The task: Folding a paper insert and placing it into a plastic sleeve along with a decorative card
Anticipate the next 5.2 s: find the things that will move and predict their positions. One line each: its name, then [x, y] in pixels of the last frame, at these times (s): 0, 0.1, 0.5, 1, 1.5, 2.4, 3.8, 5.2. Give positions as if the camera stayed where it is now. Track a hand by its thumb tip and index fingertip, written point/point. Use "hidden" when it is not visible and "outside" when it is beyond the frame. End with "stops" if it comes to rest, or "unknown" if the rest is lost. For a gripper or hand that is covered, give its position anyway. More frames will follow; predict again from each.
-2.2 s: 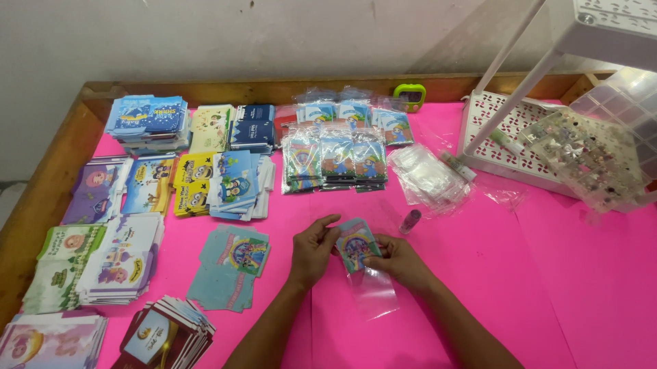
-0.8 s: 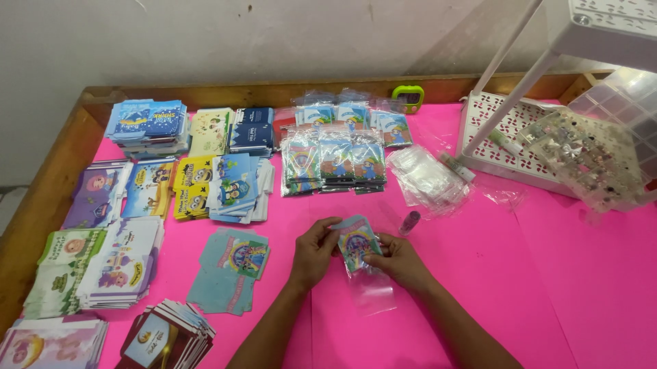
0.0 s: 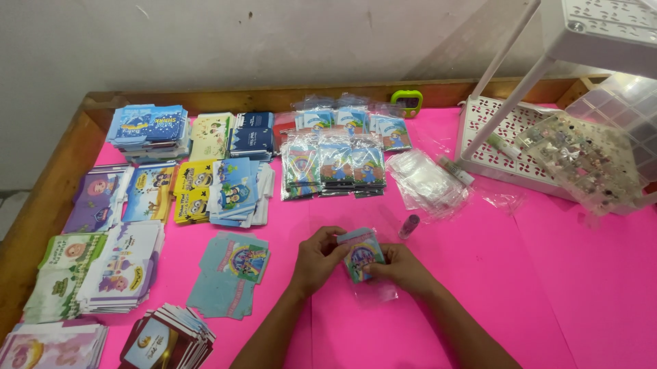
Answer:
folded teal rainbow envelope: [361, 255] [363, 262] [367, 266] [366, 268] [364, 268] [360, 264] [304, 163] [301, 166]
clear plastic sleeve: [371, 277] [371, 277] [370, 274] [368, 273] [365, 272] [361, 266] [303, 160] [301, 163]
teal paper template with white back: [231, 275] [231, 275] [231, 275] [231, 275] [231, 275] [231, 275] [231, 275] [345, 261]
left hand: [349, 246]/[348, 233] [348, 245]/[349, 239] [351, 249]/[353, 241] [353, 251]/[356, 243] [351, 248]/[350, 244] [351, 249]/[353, 238] [282, 169]/[271, 148] [324, 236]/[329, 221]
right hand: [361, 271]/[359, 260] [361, 271]/[359, 260] [360, 270]/[359, 262] [360, 269]/[358, 260] [359, 269]/[356, 256] [360, 268]/[355, 255] [358, 256]/[356, 243] [403, 240]/[415, 237]

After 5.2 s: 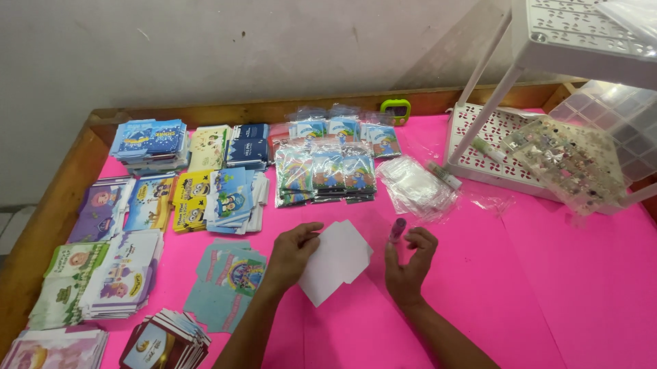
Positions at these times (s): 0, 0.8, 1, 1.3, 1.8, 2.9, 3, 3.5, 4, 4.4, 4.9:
teal paper template with white back: [335, 261] [345, 262] [345, 262] [347, 265] [345, 267] [345, 270] [345, 270] [348, 268] stops
purple glue stick: [397, 230] [400, 224] [382, 224] [368, 238] [368, 234] [350, 239] [351, 239] [362, 237] [375, 235] [390, 232] [384, 230]
left hand: [317, 240]/[323, 225] [337, 238]/[345, 226] [339, 253]/[339, 225] [343, 267]/[342, 221] [347, 271]/[344, 218] [348, 271]/[342, 215] [348, 271]/[342, 216] [347, 271]/[345, 219] [348, 271]/[350, 227] [349, 271]/[351, 235] [347, 267]/[357, 256]
right hand: [393, 242]/[405, 238] [391, 230]/[404, 214] [383, 234]/[383, 212] [368, 244]/[381, 221] [367, 241]/[382, 222] [353, 245]/[351, 226] [355, 246]/[352, 226] [363, 246]/[362, 225] [374, 248]/[380, 222] [386, 245]/[396, 220] [377, 240]/[390, 220]

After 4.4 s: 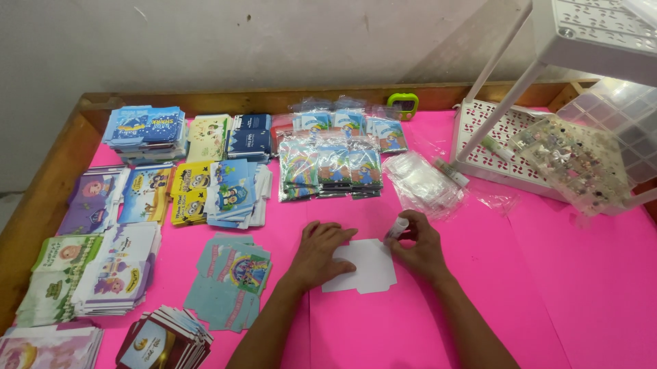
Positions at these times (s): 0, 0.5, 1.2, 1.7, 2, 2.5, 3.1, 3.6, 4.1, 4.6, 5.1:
purple glue stick: [396, 230] [391, 227] [367, 222] [372, 227] [379, 234] [387, 245] [405, 257] [405, 220] stops
left hand: [354, 268]/[356, 232] [352, 264]/[362, 253] [352, 265]/[363, 255] [352, 264]/[362, 254] [351, 264]/[362, 255] [351, 265]/[363, 255] [350, 263]/[363, 254] [351, 265]/[363, 255] [356, 263]/[362, 246] [349, 254]/[338, 241] [350, 256]/[345, 244]
right hand: [392, 243]/[403, 218] [383, 238]/[397, 217] [363, 230]/[369, 211] [373, 236]/[374, 210] [381, 243]/[381, 218] [388, 253]/[388, 228] [413, 266]/[409, 252] [398, 228]/[407, 217] [400, 228]/[419, 208] [359, 270]/[363, 245] [366, 264]/[368, 256]

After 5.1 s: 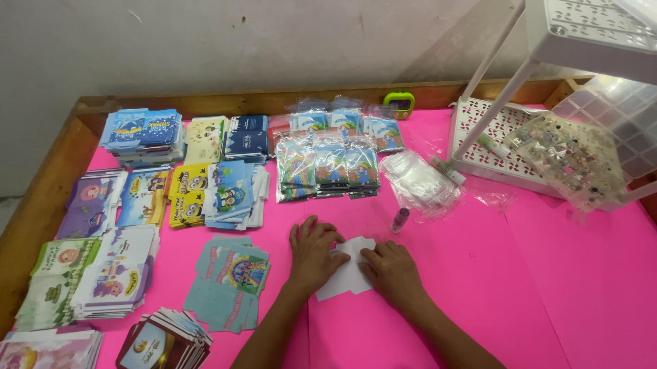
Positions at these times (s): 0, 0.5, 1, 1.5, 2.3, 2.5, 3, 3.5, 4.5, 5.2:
teal paper template with white back: [347, 269] [350, 270] [351, 271] [353, 271] [355, 270] [356, 270] [356, 271] [356, 271] [355, 270] [340, 253]
left hand: [348, 256]/[343, 244] [345, 255]/[344, 243] [344, 245]/[343, 247] [343, 249]/[343, 250] [345, 250]/[348, 245] [345, 251]/[349, 246] [346, 253]/[350, 246] [341, 255]/[341, 250] [348, 259]/[338, 241] [338, 235]/[329, 221]
right hand: [363, 263]/[365, 256] [363, 242]/[356, 240] [364, 240]/[359, 244] [365, 245]/[360, 247] [365, 252]/[358, 247] [364, 253]/[359, 248] [362, 253]/[357, 246] [369, 252]/[361, 244] [375, 257]/[369, 249] [351, 281]/[357, 270]

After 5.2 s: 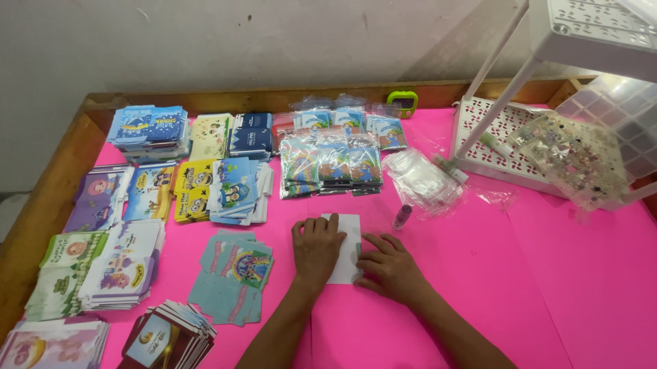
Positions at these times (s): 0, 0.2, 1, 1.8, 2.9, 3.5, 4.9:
teal paper template with white back: [343, 249] [344, 244] [350, 230] [351, 227] stops
left hand: [341, 232]/[332, 217] [338, 236]/[335, 221] [333, 256]/[336, 253] [336, 250]/[334, 250] [334, 248]/[328, 252] [335, 247]/[328, 251] [355, 252]/[335, 240]
right hand: [353, 277]/[360, 266] [356, 265]/[362, 262] [357, 261]/[365, 252] [367, 258]/[371, 257] [360, 251]/[370, 254] [372, 248]/[371, 245] [364, 258]/[357, 253]

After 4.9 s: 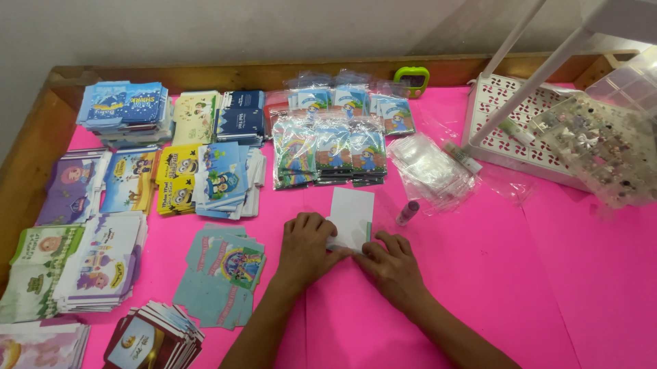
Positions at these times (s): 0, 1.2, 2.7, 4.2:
teal paper template with white back: [350, 220] [341, 234] [345, 251] [345, 254]
left hand: [353, 250]/[331, 236] [328, 229]/[314, 205] [325, 243]/[334, 245] [321, 254]/[338, 251]
right hand: [363, 257]/[356, 252] [369, 262]/[365, 263] [369, 253]/[367, 244] [359, 266]/[359, 267]

